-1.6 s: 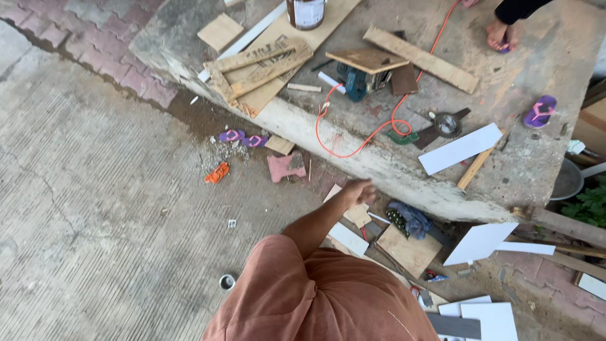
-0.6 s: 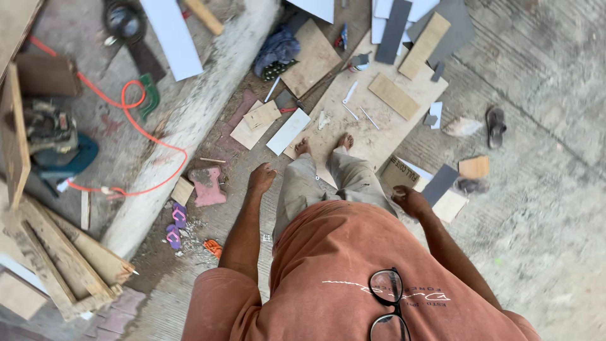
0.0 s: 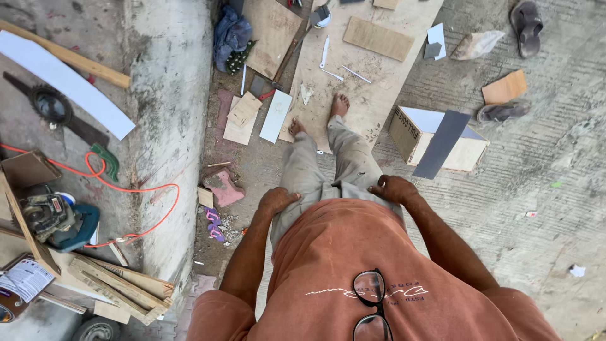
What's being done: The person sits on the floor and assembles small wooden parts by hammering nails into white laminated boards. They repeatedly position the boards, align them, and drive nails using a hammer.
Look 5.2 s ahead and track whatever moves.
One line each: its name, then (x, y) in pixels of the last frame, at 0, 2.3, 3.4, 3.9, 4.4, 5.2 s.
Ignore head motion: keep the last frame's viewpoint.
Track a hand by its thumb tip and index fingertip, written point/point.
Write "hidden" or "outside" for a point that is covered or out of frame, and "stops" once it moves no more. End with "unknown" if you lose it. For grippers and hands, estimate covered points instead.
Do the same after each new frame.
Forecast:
white laminate strip with dark grey back: (442, 144) hidden hidden (375, 90) (390, 71) (384, 67)
left hand: (304, 193)/(288, 196) (306, 57)/(302, 50) (359, 88)/(360, 79) (362, 104)/(379, 78) (369, 89)/(380, 58) (361, 76)/(384, 53)
right hand: (365, 189)/(377, 185) (412, 82)/(423, 73) (427, 121)/(450, 115) unknown

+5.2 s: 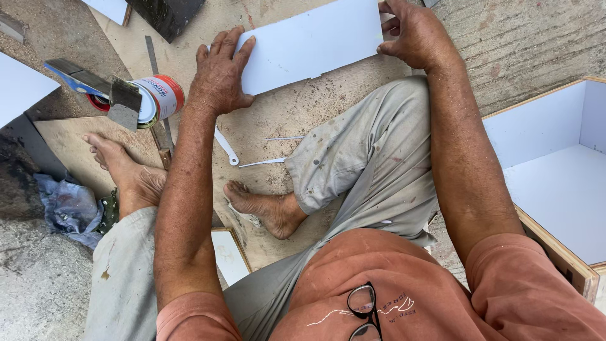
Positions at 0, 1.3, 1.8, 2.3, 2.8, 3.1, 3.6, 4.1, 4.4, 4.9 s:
white laminate strip with dark grey back: (308, 45) (306, 47) (305, 46) (305, 46) (302, 48) (298, 44) (297, 43) (296, 42) (295, 45) (294, 49)
left hand: (263, 103)/(271, 13) (257, 95)/(267, 20) (255, 95)/(266, 17) (257, 92)/(265, 17) (258, 93)/(261, 24) (256, 100)/(252, 27) (223, 61)/(211, 49) (228, 52)/(216, 50) (227, 51)/(214, 48) (230, 57)/(217, 54)
right hand: (377, 49)/(378, 7) (373, 69)/(360, 2) (380, 56)/(347, 7) (377, 58)/(343, 5) unknown

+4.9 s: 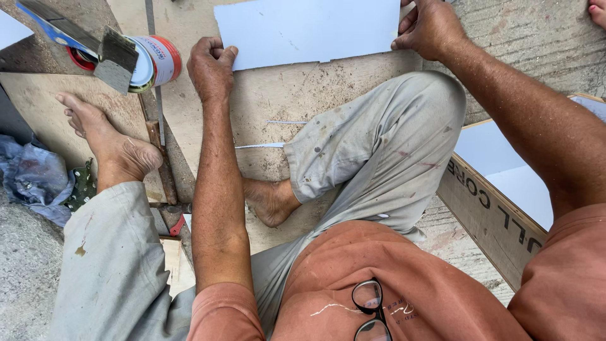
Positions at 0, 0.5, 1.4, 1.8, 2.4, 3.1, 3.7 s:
white laminate strip with dark grey back: (308, 30) (310, 28) (310, 26) (317, 26) (318, 22) (318, 19) (319, 13)
left hand: (242, 29)/(228, 23) (241, 30)/(218, 11) (384, 28)/(361, 14) (303, 38)/(280, 37) outside outside (239, 32)/(227, 38)
right hand: (389, 43)/(397, 7) (395, 42)/(404, 4) (370, 33)/outside (363, 31)/outside (368, 34)/outside (365, 32)/outside (362, 30)/outside

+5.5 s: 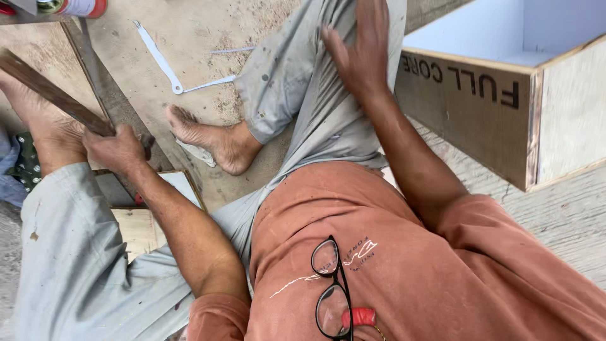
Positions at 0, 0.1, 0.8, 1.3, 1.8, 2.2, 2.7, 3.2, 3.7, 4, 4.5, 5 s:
hammer with wooden handle: (78, 112) (74, 102) (207, 106) (218, 99) (160, 11) (162, 0) outside outside outside outside outside outside
left hand: (119, 112)/(92, 108) (115, 101)/(94, 89) (226, 65)/(206, 28) (198, 66)/(198, 52) (174, 2)/outside outside outside outside outside outside outside outside
right hand: (337, 58)/(370, 15) (352, 88)/(392, 50) (310, 19)/outside outside outside outside outside outside outside outside outside outside

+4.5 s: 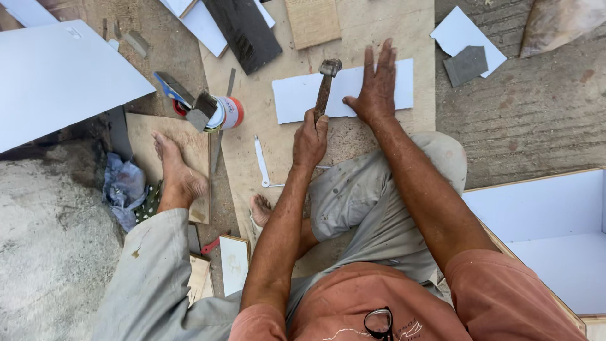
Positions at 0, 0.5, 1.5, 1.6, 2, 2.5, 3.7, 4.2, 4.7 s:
hammer with wooden handle: (323, 97) (342, 92) (392, 83) (396, 75) (370, 86) (392, 130) (290, 146) (267, 142) (257, 112)
left hand: (330, 102)/(321, 95) (350, 97)/(340, 95) (403, 82)/(383, 87) (405, 82)/(385, 89) (379, 93)/(366, 96) (400, 134)/(385, 134) (301, 143)/(292, 144) (275, 140)/(270, 144) (261, 110)/(261, 114)
right hand: (340, 98)/(377, 35) (355, 98)/(414, 47) (374, 98)/(440, 61) (374, 95)/(442, 57) (380, 87)/(439, 53) (400, 72)/(449, 15) (402, 71)/(438, 24) (400, 69)/(443, 14) (374, 92)/(404, 25)

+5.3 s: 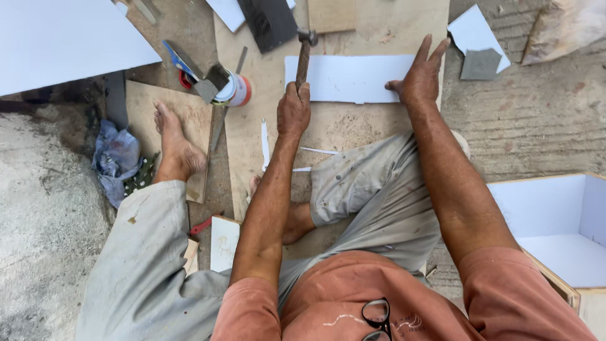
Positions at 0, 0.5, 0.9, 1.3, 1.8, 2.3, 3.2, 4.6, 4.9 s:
hammer with wooden handle: (302, 66) (371, 69) (409, 64) (408, 67) (404, 118) (366, 118) (279, 110) (355, 88) (297, 73)
left hand: (312, 73)/(304, 80) (378, 78)/(363, 79) (415, 70)/(394, 77) (411, 71)/(392, 80) (410, 118)/(393, 118) (375, 123)/(360, 119) (289, 109)/(282, 117) (357, 96)/(345, 101) (305, 75)/(298, 87)
right hand: (379, 82)/(434, 22) (382, 79)/(456, 39) (386, 81)/(467, 48) (388, 78)/(462, 47) (411, 61)/(454, 34) (411, 62)/(452, 35) (410, 63)/(459, 18) (408, 63)/(452, 23) (407, 64)/(450, 24)

